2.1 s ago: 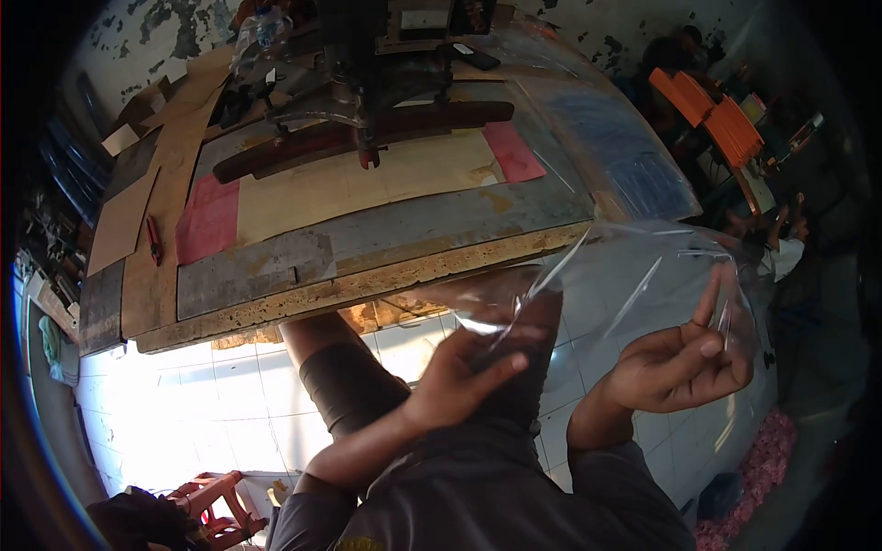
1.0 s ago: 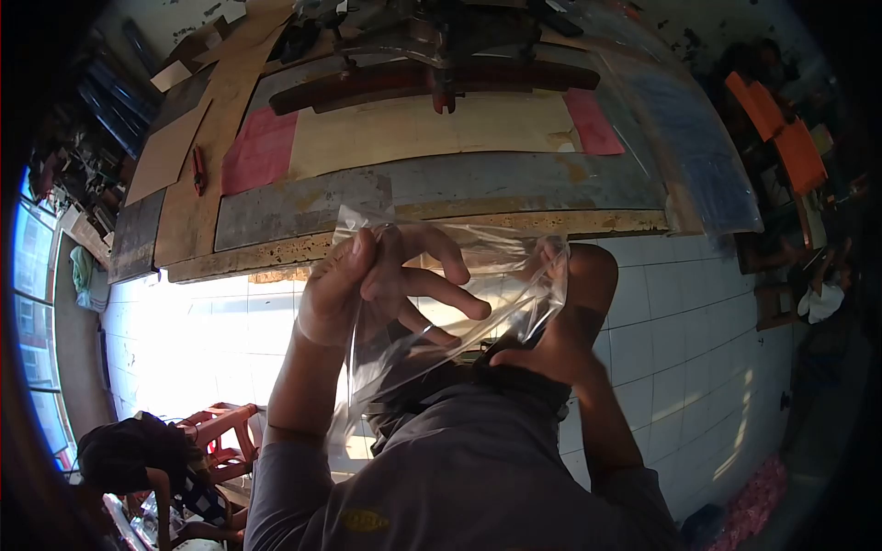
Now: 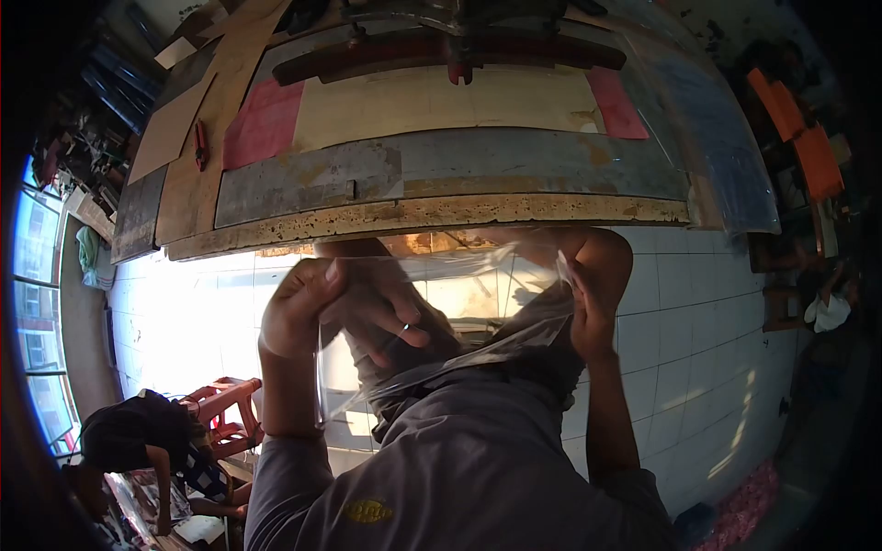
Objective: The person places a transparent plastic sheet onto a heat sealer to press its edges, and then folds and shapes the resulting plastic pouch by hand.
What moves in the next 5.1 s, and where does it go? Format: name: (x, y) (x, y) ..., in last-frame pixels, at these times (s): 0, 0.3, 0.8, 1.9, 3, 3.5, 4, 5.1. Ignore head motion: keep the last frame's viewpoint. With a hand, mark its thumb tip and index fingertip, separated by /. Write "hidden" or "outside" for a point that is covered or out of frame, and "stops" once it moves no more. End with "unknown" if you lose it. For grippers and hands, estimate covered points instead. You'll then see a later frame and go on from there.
transparent plastic sheet: (441, 314) (477, 313) (412, 310) (507, 304) (509, 294) (523, 292) (502, 292) (487, 256)
left hand: (325, 255)/(380, 302) (414, 283)/(427, 324) (430, 303)/(433, 312) (518, 306)/(531, 281) (512, 297)/(524, 279) (526, 288)/(543, 260) (519, 276)/(536, 244) (382, 225)/(366, 212)
right hand: (575, 291)/(570, 266) (587, 297)/(592, 263) (508, 295)/(494, 281) (533, 296)/(536, 263) (531, 291)/(537, 260) (547, 278)/(552, 253) (557, 260)/(560, 248) (624, 197)/(613, 196)

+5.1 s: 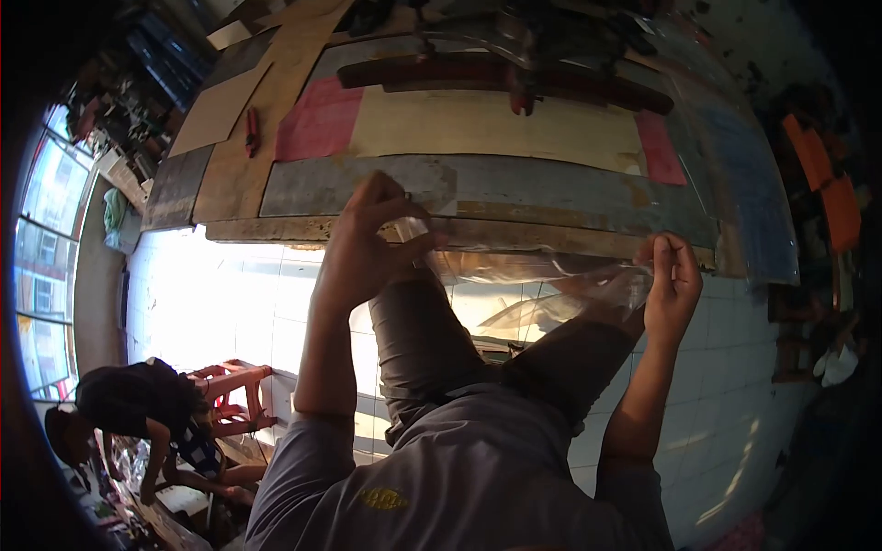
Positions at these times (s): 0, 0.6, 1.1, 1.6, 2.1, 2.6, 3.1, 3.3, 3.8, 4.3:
transparent plastic sheet: (531, 282) (524, 250) (527, 250) (531, 253) (554, 299) (543, 301) (557, 309) stops
left hand: (436, 241)/(423, 226) (432, 200)/(426, 162) (437, 207)/(428, 175) (439, 211)/(429, 175) (476, 303)/(478, 280) (524, 338)/(537, 310) (518, 325)/(536, 302) (511, 318)/(533, 300) (511, 321)/(536, 304) (519, 320)/(534, 304)
right hand: (660, 242)/(650, 239) (643, 203)/(634, 206) (646, 205)/(635, 210) (646, 206)/(635, 211) (606, 322)/(624, 270) (542, 330)/(544, 320) (544, 328)/(545, 316) (544, 328)/(542, 316) (545, 327)/(543, 312) (546, 321)/(545, 311)

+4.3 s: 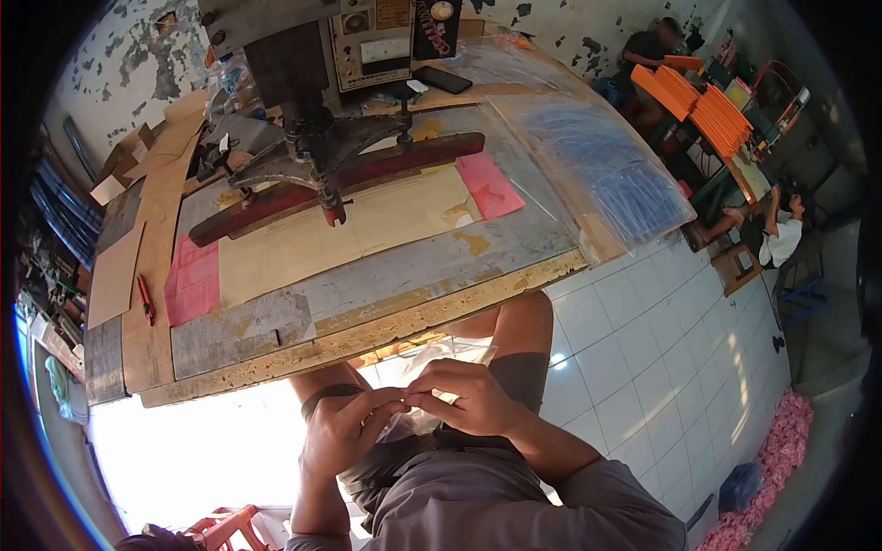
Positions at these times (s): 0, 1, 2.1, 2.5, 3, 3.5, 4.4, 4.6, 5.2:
transparent plastic sheet: (418, 383) (417, 385) (379, 374) (378, 368) (382, 365) (380, 363) (381, 346) (387, 344) (390, 314)
left hand: (394, 407)/(397, 391) (391, 404)/(394, 390) (261, 356)/(259, 349) (244, 312)/(243, 293) (249, 312)/(245, 292) (252, 312)/(248, 293) (260, 309)/(251, 286) (267, 302)/(250, 273) (266, 257)/(263, 250)
right hand: (412, 402)/(410, 393) (411, 406)/(407, 394) (475, 357)/(478, 349) (497, 294)/(496, 291) (490, 288)/(499, 285) (487, 281)/(501, 273) (490, 237)/(495, 222) (480, 223)/(486, 211) (425, 197)/(426, 190)

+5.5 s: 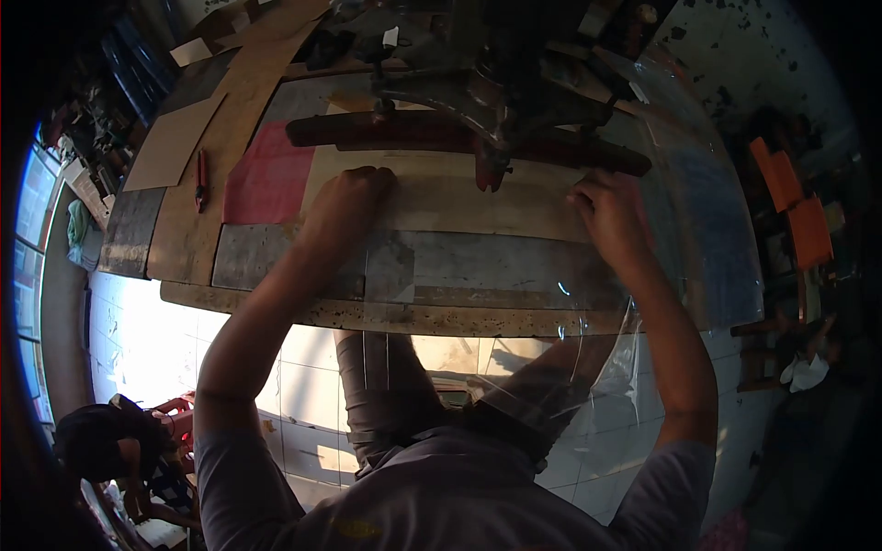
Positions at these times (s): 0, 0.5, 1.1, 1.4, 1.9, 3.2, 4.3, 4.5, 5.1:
transparent plastic sheet: (496, 292) (497, 296) (496, 289) (488, 285) (483, 275) (496, 284) (507, 304) stops
left hand: (386, 191)/(388, 183) (382, 201)/(391, 181) (385, 176)/(390, 165) (382, 187)/(390, 168) (379, 192)/(391, 163) (372, 201)/(387, 161) (325, 315)/(279, 305) (330, 308)/(280, 307) (334, 307)/(278, 308)
right hand: (573, 200)/(575, 193) (588, 215)/(574, 196) (585, 195)/(577, 180) (585, 196)/(575, 177) (585, 193)/(575, 177) (586, 199)/(579, 184) (636, 344)/(673, 324) stops

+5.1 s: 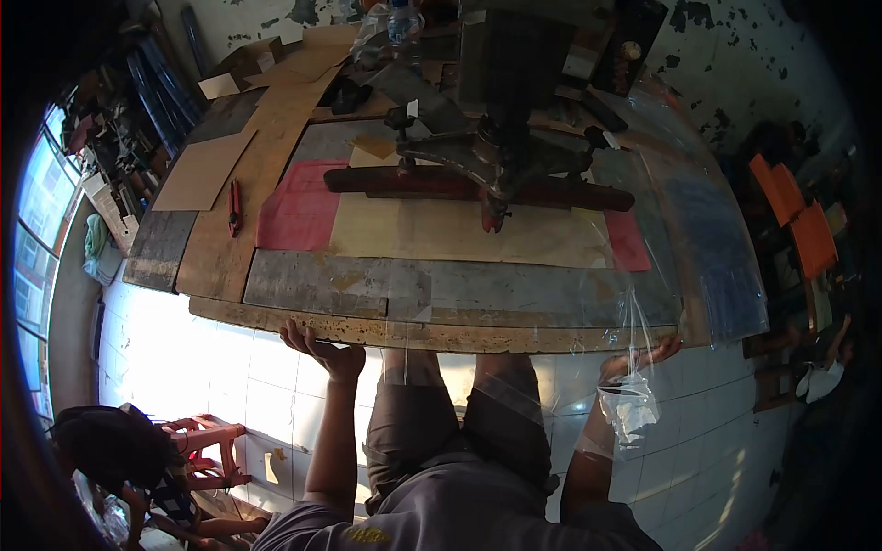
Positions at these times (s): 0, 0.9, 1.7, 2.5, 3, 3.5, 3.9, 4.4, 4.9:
transparent plastic sheet: (514, 322) (514, 322) (514, 322) (514, 322) (512, 323) (521, 322) (512, 331) (512, 335) (484, 371)
left hand: (357, 329)/(306, 325) (360, 327)/(305, 325) (358, 325)/(306, 326) (350, 331)/(309, 324) (340, 338)/(311, 324) (398, 305)/(379, 273) (402, 297)/(400, 299) (398, 287)/(391, 282) (521, 423)/(500, 379)
right hand: (633, 357)/(665, 339) (633, 359)/(664, 345) (635, 361)/(665, 349) (685, 324)/(672, 311) (628, 277)/(624, 274) (662, 348)/(651, 347) (656, 328)/(645, 328) (655, 328)/(643, 330) (624, 402)/(610, 398)

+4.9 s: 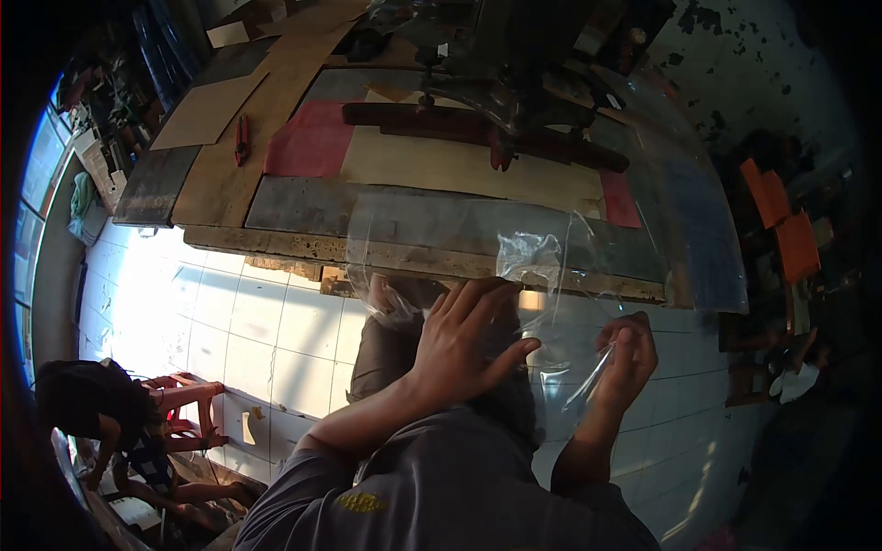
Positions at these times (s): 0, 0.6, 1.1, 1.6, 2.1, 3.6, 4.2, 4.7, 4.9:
transparent plastic sheet: (496, 282) (438, 313) (469, 351) (474, 353) (460, 339) (471, 336) (532, 350) (516, 344) (491, 303)
left hand: (531, 337)/(513, 289) (485, 326)/(475, 313) (519, 342)/(525, 333) (521, 343)/(519, 332) (508, 356)/(514, 353) (511, 335)/(514, 323) (442, 334)/(432, 317) (409, 302)/(400, 292) (417, 204)/(410, 184)
right hand: (624, 327)/(609, 326) (522, 394)/(540, 381) (527, 373)/(539, 318) (515, 355)/(537, 324) (550, 309)/(521, 302) (526, 339)/(539, 321) (646, 327)/(646, 313) (666, 282)/(658, 273) (625, 236)/(619, 229)

